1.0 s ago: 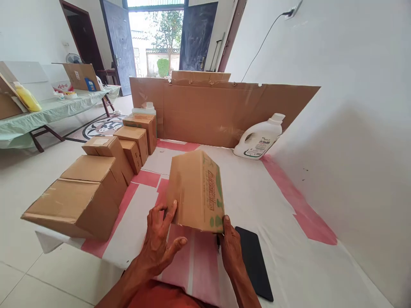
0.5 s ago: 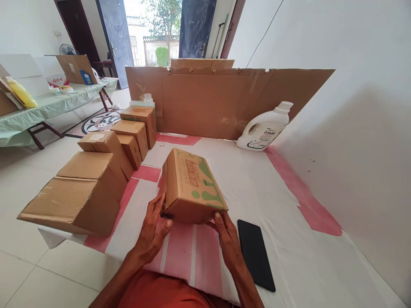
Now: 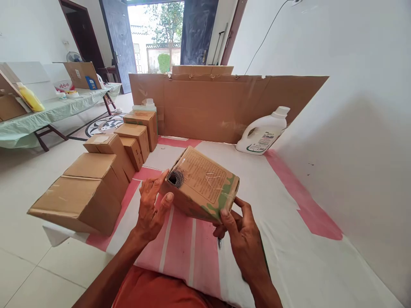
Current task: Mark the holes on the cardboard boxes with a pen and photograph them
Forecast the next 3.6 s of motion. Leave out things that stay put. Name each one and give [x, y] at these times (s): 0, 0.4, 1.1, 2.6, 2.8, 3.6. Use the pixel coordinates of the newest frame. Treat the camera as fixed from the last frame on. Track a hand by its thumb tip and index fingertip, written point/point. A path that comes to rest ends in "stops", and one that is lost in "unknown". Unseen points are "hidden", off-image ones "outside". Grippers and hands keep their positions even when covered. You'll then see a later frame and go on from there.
cardboard box with green print: [202, 185] [206, 183] [221, 286] [221, 266] [216, 263] [201, 234]
black and clear pen: [219, 242] [219, 242] [219, 242] [364, 274] [343, 261] [273, 215]
left hand: [170, 192]/[172, 173] [183, 172]/[179, 161] [208, 279]/[218, 237] [203, 239]/[205, 214] [211, 260]/[213, 219] [203, 212]/[203, 182]
right hand: [221, 205]/[222, 197] [242, 200]/[250, 190] [250, 290]/[261, 245] [340, 260]/[340, 262] unknown

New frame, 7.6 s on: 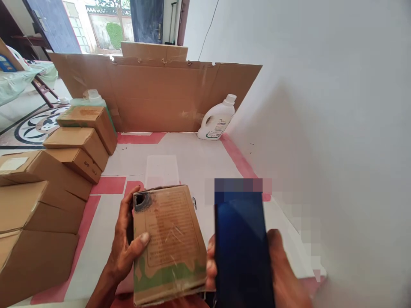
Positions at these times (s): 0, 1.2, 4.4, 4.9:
cardboard box with green print: [168, 244] [179, 226] hidden hidden
left hand: [149, 229]/[138, 188] [135, 206]/[145, 195] unknown

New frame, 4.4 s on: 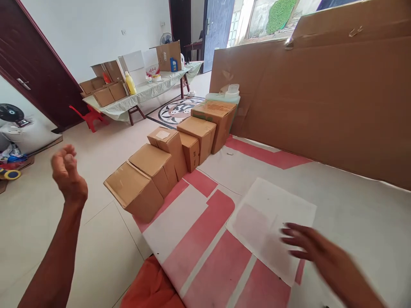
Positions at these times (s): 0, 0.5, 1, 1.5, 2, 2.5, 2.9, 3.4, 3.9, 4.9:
plain brown cardboard box: [134, 192] [141, 200] [302, 267] [331, 270] [332, 278] outside [292, 266] outside outside outside
left hand: [65, 156]/[70, 152] [122, 209]/[137, 204] [227, 267]/[231, 235] [250, 245]/[253, 226] [245, 272]/[250, 236] outside/[268, 249] [239, 221]/[235, 206] [225, 231]/[221, 219] [285, 297]/[279, 285] outside/[271, 281]
right hand: [294, 228]/[285, 230] [159, 240]/[170, 211] [284, 302]/[291, 288] outside/[318, 279] outside/[323, 291] outside/[370, 299] outside/[345, 269] [289, 307]/[269, 270] outside/[297, 294] outside

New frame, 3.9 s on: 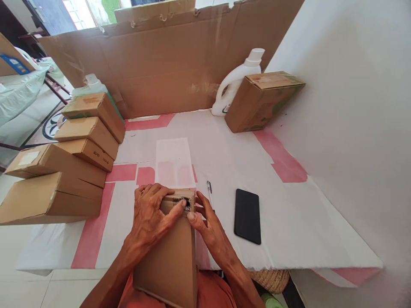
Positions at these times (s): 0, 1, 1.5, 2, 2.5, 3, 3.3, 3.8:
plain brown cardboard box: [167, 248] [171, 249] [168, 257] [168, 257] [169, 256] [170, 255] [169, 255] [168, 258]
black and clear pen: [210, 193] [206, 198] [228, 231] [222, 231] [242, 223] [207, 189] [209, 198] [209, 198]
left hand: [181, 200]/[179, 196] [183, 220]/[179, 198] [184, 224]/[176, 205] [185, 224]/[176, 206] [182, 224]/[175, 205] [180, 219]/[174, 202] stops
right hand: [188, 210]/[192, 191] [209, 211]/[217, 219] [197, 215]/[195, 211] [194, 213]/[189, 214] [212, 212]/[210, 218] [201, 200]/[206, 200] [230, 214]/[245, 215] unknown

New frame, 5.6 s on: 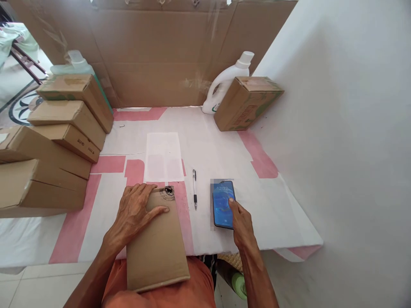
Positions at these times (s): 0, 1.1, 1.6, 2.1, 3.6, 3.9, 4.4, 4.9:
plain brown cardboard box: [156, 240] [151, 217] [147, 180] [243, 158] [257, 119] stops
plain brown cardboard box: [40, 188] [40, 188] [40, 188] [40, 188] [40, 188] [40, 188] [125, 174] [151, 170]
left hand: [165, 205]/[159, 190] [134, 240]/[121, 201] [125, 204]/[130, 192] [212, 173]/[202, 154] [32, 207]/outside outside/[0, 210] [113, 218]/[116, 196] [124, 194]/[132, 181]
right hand: [229, 196]/[226, 208] [173, 237]/[171, 208] unknown

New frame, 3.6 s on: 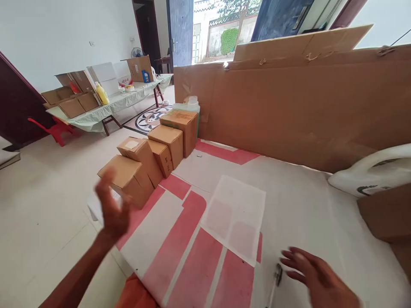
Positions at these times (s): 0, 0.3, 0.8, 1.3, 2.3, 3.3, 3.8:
plain brown cardboard box: [128, 180] [128, 180] [204, 213] [214, 216] [223, 295] outside outside
left hand: [130, 197]/[116, 174] [91, 181]/[112, 175] [161, 241]/[170, 219] [178, 225]/[189, 214] [228, 272]/[240, 240] [220, 286]/[224, 255] [214, 304]/[219, 254]

